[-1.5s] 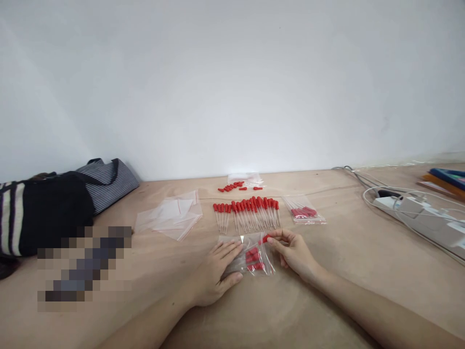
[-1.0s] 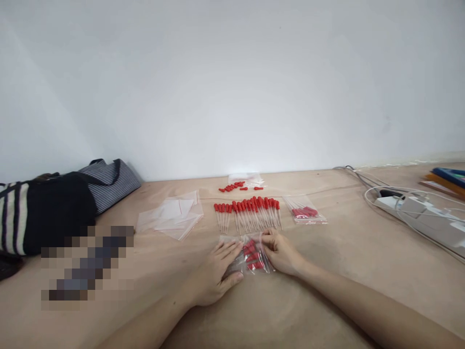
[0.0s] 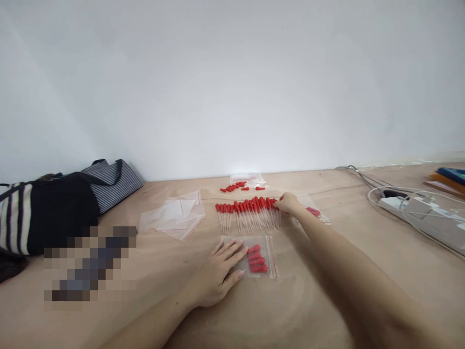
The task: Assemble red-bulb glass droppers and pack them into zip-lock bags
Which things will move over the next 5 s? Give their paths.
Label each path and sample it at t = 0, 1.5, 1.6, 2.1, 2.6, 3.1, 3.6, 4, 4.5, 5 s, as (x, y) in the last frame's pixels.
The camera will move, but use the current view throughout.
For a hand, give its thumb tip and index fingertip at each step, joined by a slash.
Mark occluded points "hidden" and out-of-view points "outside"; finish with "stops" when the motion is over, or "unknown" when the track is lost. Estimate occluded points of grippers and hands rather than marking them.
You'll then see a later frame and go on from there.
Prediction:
red-bulb glass dropper: (275, 211) (272, 235) (264, 239) (249, 245) (247, 244) (247, 243) hidden hidden hidden hidden
right hand: (276, 205)/(277, 206) (276, 231)/(284, 231) (271, 234)/(277, 235) (261, 242)/(258, 240) (256, 246)/(260, 241) (267, 242)/(260, 235) (273, 248)/(262, 243) (269, 250)/(260, 237) (269, 241)/(273, 246) (272, 261)/(287, 257)

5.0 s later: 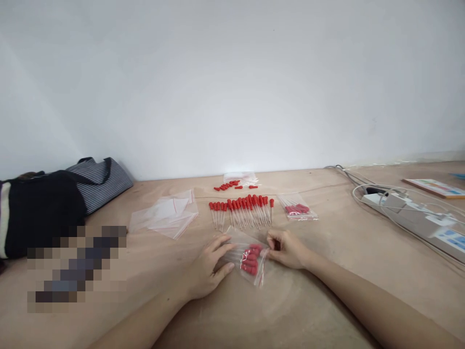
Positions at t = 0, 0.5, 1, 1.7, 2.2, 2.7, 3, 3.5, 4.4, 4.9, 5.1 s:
left hand: (230, 264)/(238, 247) (252, 305)/(249, 256) (237, 276)/(246, 267) (236, 270)/(237, 278) (244, 274)/(244, 276) (240, 274)/(236, 275) (239, 271)/(234, 276) (235, 274)/(234, 275) (233, 273)/(232, 274) (232, 270)/(234, 273) (238, 270)/(240, 272)
right hand: (263, 256)/(277, 252) (270, 280)/(265, 266) (270, 274)/(257, 263) (269, 262)/(260, 257) (265, 260)/(264, 257) (267, 260)/(271, 264) (268, 258)/(269, 259) (268, 260)/(270, 263) (269, 259)/(270, 261) (265, 259)/(264, 259) (263, 259)/(264, 260)

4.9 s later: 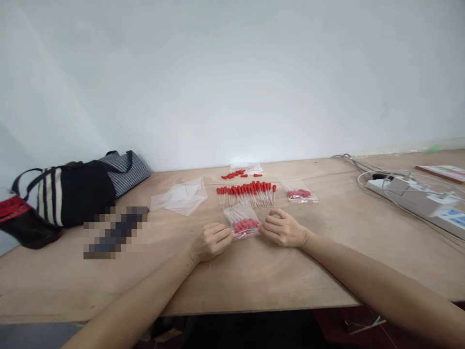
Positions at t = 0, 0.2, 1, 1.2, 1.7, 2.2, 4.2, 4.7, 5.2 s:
clear zip-lock bag with droppers: (242, 221) (242, 221) (241, 219) (242, 218) (242, 222) (277, 215) (296, 189) stops
clear zip-lock bag: hidden hidden hidden hidden hidden (185, 200) (183, 198) (220, 232) (224, 231)
red-bulb glass dropper: (274, 196) (274, 196) (274, 196) (274, 196) (274, 196) (274, 196) (272, 196) (279, 208) (281, 209)
left hand: (234, 236)/(236, 239) (239, 236)/(241, 239) (245, 233)/(245, 235) (240, 233)/(241, 235) (245, 244)/(247, 243) (226, 221)/(227, 212) (198, 204)/(197, 211) (239, 261)/(244, 221) (252, 248)/(247, 216)
right hand: (263, 230)/(262, 232) (261, 230)/(262, 232) (250, 233)/(252, 235) (255, 230)/(256, 233) (250, 235)/(245, 226) (288, 197)/(281, 199) (272, 197)/(271, 197) (277, 207)/(282, 198) (275, 201)/(273, 199)

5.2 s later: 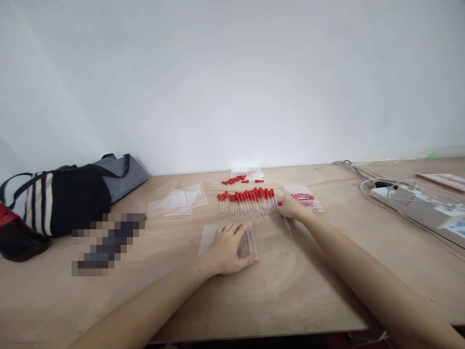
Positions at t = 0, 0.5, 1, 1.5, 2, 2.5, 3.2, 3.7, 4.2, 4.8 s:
clear zip-lock bag: (228, 243) (228, 242) (229, 241) (230, 241) (233, 242) (243, 236) (245, 240) stops
red-bulb glass dropper: (285, 217) (276, 220) (272, 219) (253, 238) (248, 245) (253, 238) (246, 247) stops
red-bulb glass dropper: hidden hidden hidden hidden hidden hidden (275, 200) (275, 201) (285, 214) (281, 222)
left hand: (258, 261)/(251, 226) (257, 262)/(251, 225) (257, 257)/(251, 224) (260, 253)/(251, 221) (238, 261)/(241, 238) (247, 251)/(253, 237) (246, 250)/(252, 238) (244, 255)/(249, 240) stops
right hand: (279, 210)/(277, 207) (279, 212)/(280, 204) (275, 213)/(278, 206) (256, 241)/(254, 237) (260, 242)/(255, 236) (267, 232)/(273, 226) (277, 213)/(278, 212) (274, 204)/(273, 202) (279, 215)/(283, 209) (284, 214)/(279, 216)

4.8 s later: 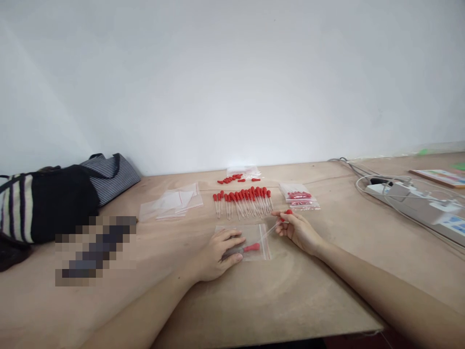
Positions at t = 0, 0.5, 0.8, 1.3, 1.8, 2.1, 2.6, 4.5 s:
red-bulb glass dropper: (278, 222) (261, 237) (245, 244) (243, 244) (243, 244) (243, 244) (243, 244) hidden
red-bulb glass dropper: hidden hidden hidden (271, 200) (274, 198) (282, 209) (264, 226) (241, 240)
right hand: (281, 213)/(276, 216) (270, 233)/(267, 228) (253, 238)/(255, 238) (271, 202)/(270, 202) (269, 197)/(271, 192) (281, 207)/(286, 187) (268, 226)/(271, 220) (268, 194)/(272, 184)

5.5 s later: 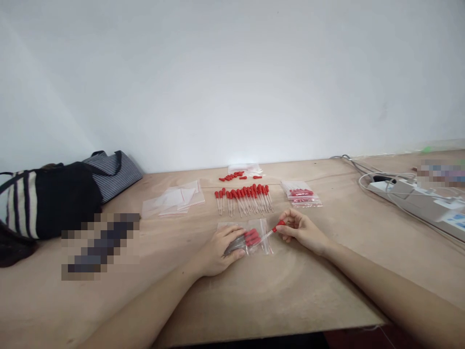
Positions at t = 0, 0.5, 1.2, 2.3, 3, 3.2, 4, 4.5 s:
red-bulb glass dropper: (271, 232) (255, 244) (244, 248) hidden hidden hidden hidden hidden
red-bulb glass dropper: hidden hidden hidden (282, 208) (263, 223) (260, 224) (241, 231) (250, 232)
right hand: (277, 229)/(281, 224) (267, 246)/(264, 245) (262, 238)/(263, 237) (277, 204)/(286, 190) (268, 218)/(274, 217) (261, 221)/(269, 221) (250, 228)/(258, 224) (270, 234)/(270, 234)

